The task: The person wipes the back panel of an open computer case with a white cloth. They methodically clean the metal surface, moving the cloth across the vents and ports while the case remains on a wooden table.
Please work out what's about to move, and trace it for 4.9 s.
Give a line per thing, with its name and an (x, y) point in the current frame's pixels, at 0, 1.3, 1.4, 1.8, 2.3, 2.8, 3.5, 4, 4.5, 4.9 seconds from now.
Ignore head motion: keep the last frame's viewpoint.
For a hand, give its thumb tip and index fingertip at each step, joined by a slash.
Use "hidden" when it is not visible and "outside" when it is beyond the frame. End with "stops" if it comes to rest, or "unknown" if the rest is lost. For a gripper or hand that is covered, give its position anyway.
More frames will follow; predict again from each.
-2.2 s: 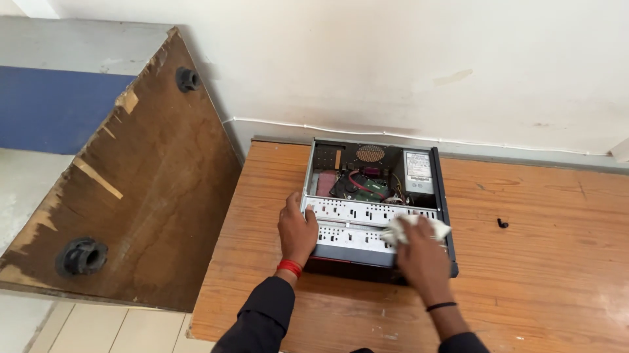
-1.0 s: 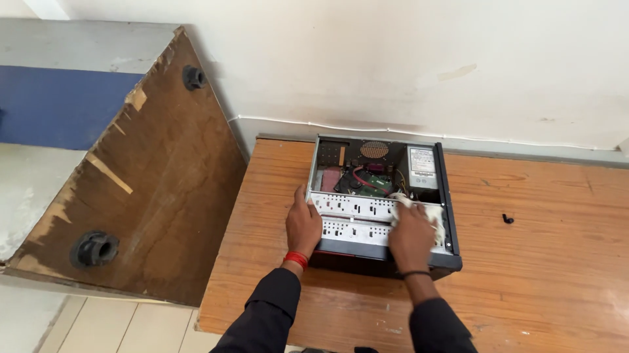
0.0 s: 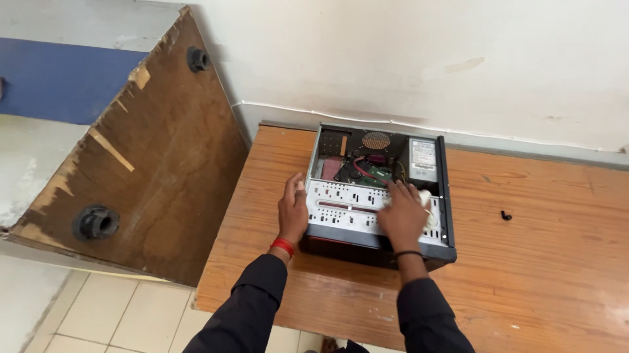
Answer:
white cloth: (421, 204) (437, 180) (441, 164) (455, 169) (441, 280) (438, 224) (421, 202) (331, 195) (354, 214) (347, 209)
left hand: (301, 183)/(301, 173) (323, 197)/(302, 174) (324, 197)/(303, 173) (321, 193)/(302, 174) (319, 193)/(302, 173) (324, 194)/(301, 171) (326, 194)/(302, 174) (340, 202)/(332, 182) (338, 219)/(343, 192) (336, 217)/(340, 200)
right hand: (391, 206)/(390, 181) (439, 197)/(450, 176) (438, 179)/(450, 161) (445, 177)/(451, 180) (447, 273)/(445, 265) (434, 241)/(438, 227) (417, 218)/(427, 205) (327, 229)/(335, 192) (421, 232)/(450, 211) (419, 229)/(449, 210)

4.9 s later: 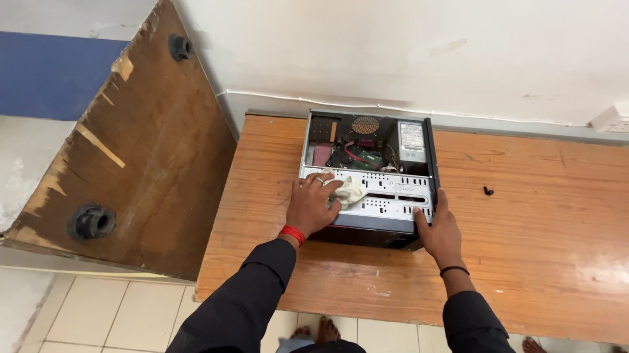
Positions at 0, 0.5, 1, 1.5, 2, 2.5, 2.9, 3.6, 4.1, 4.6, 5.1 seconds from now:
white cloth: (347, 192) (341, 193) (347, 187) (356, 192) (367, 192) (347, 181) (343, 190) (335, 193) (402, 205) (350, 193) (419, 198)
left hand: (336, 201)/(339, 184) (339, 199)/(332, 182) (339, 195)/(327, 181) (339, 199)/(339, 185) (364, 200)/(360, 194) (346, 188)/(334, 183) (335, 202)/(330, 177) (318, 199)/(332, 188) (404, 215)/(395, 202) (338, 201)/(352, 189) (411, 213)/(423, 197)
right hand: (415, 209)/(442, 189) (418, 194)/(441, 192) (418, 195)/(439, 181) (422, 194)/(445, 185) (418, 195)/(442, 186) (420, 195)/(443, 187) (421, 195)/(444, 186) (422, 195)/(444, 187) (421, 196)/(444, 189) (422, 197)/(443, 190) (431, 199)/(443, 190)

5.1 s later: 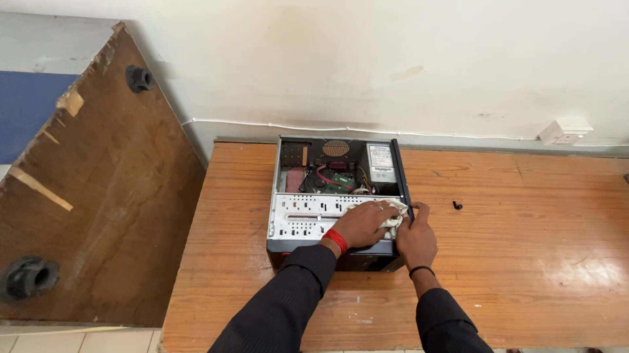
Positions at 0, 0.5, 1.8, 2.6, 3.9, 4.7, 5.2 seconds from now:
white cloth: (393, 216) (300, 204) (330, 212) (351, 213) (311, 218) (305, 218) (361, 208)
left hand: (387, 231)/(397, 214) (297, 221)/(303, 203) (323, 218)/(333, 213) (319, 199)/(322, 184) (283, 212)/(268, 185) (276, 206)/(272, 187) (286, 209)/(286, 193)
right hand: (405, 215)/(415, 205) (405, 214)/(415, 204) (408, 213)/(410, 207) (345, 229)/(360, 225) (282, 226)/(281, 207) (280, 227)/(276, 216) (361, 217)/(366, 197)

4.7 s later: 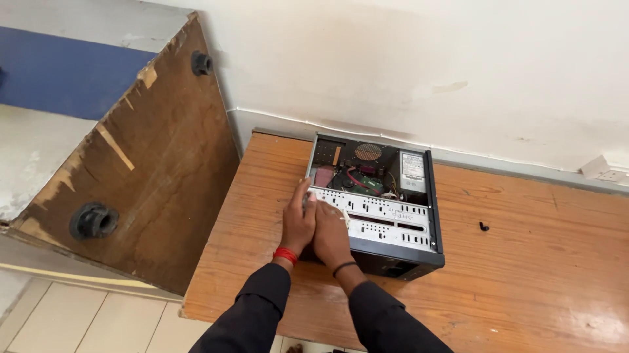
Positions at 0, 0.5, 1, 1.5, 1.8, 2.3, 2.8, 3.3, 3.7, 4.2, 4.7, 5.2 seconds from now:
white cloth: (339, 213) (393, 213) (371, 230) (347, 220) (352, 225) (391, 228) (357, 227) (343, 215) (408, 219) (341, 222) (339, 209) (397, 213)
left hand: (315, 197)/(313, 179) (325, 201)/(325, 187) (331, 211)/(327, 194) (330, 216)/(334, 201) (328, 218)/(334, 208) (336, 221)/(338, 209) (334, 222)/(336, 208) (339, 218)/(338, 204) (333, 216)/(335, 201) (330, 211)/(332, 196) (338, 215)/(337, 199) (343, 217)/(336, 200)
right hand: (315, 218)/(313, 207) (392, 221)/(399, 203) (362, 238)/(360, 227) (343, 226)/(344, 210) (354, 233)/(354, 222) (388, 237)/(393, 221) (366, 237)/(365, 224) (343, 230)/(344, 216) (409, 230)/(416, 214) (343, 232)/(341, 220) (338, 222)/(343, 205) (396, 227)/(402, 212)

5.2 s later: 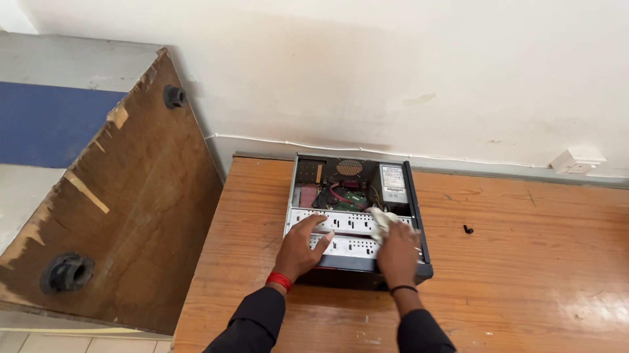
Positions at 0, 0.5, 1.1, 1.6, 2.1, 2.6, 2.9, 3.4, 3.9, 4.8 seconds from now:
white cloth: (385, 224) (346, 240) (353, 235) (378, 238) (310, 219) (279, 206) (295, 178) (275, 251) (338, 227) (378, 234)
left hand: (331, 234)/(323, 217) (339, 244)/(334, 225) (353, 243)/(349, 228) (382, 249)/(373, 223) (305, 231)/(298, 209) (278, 212)/(280, 207) (296, 168)/(296, 169) (274, 245)/(285, 243) (334, 230)/(334, 211) (381, 250)/(382, 223)
right hand: (386, 237)/(389, 221) (350, 262)/(351, 226) (375, 266)/(390, 232) (377, 266)/(388, 241) (378, 266)/(387, 237) (378, 265)/(386, 237) (379, 266)/(385, 236) (377, 268)/(386, 238) (378, 268)/(385, 238) (379, 271)/(391, 229)

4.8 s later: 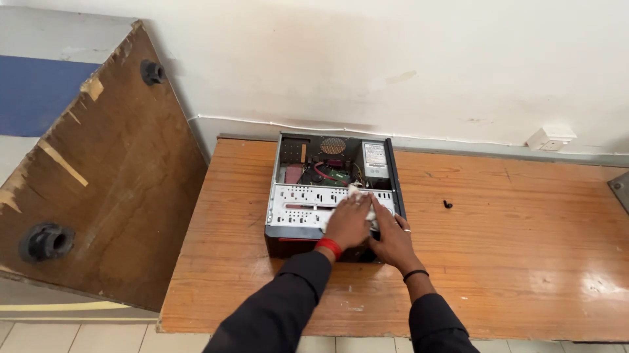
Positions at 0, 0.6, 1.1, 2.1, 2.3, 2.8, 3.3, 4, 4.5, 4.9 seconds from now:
white cloth: (362, 204) (323, 206) (377, 210) (313, 212) (305, 216) (391, 200) (395, 197) (391, 191) (380, 140) (333, 136)
left hand: (365, 219)/(366, 194) (311, 204)/(311, 185) (305, 201)/(306, 182) (300, 202)/(304, 188) (296, 200)/(301, 189) (302, 205)/(305, 195) (312, 214)/(313, 202) (329, 219)/(320, 198) (332, 214)/(323, 196) (333, 213)/(325, 196)
right hand: (362, 238)/(374, 199) (323, 217)/(334, 210) (390, 204)/(385, 190) (328, 217)/(321, 205) (300, 225)/(304, 217) (391, 208)/(406, 191) (394, 202)/(407, 205) (392, 196)/(402, 200) (380, 141)/(390, 145) (338, 140)/(342, 133)

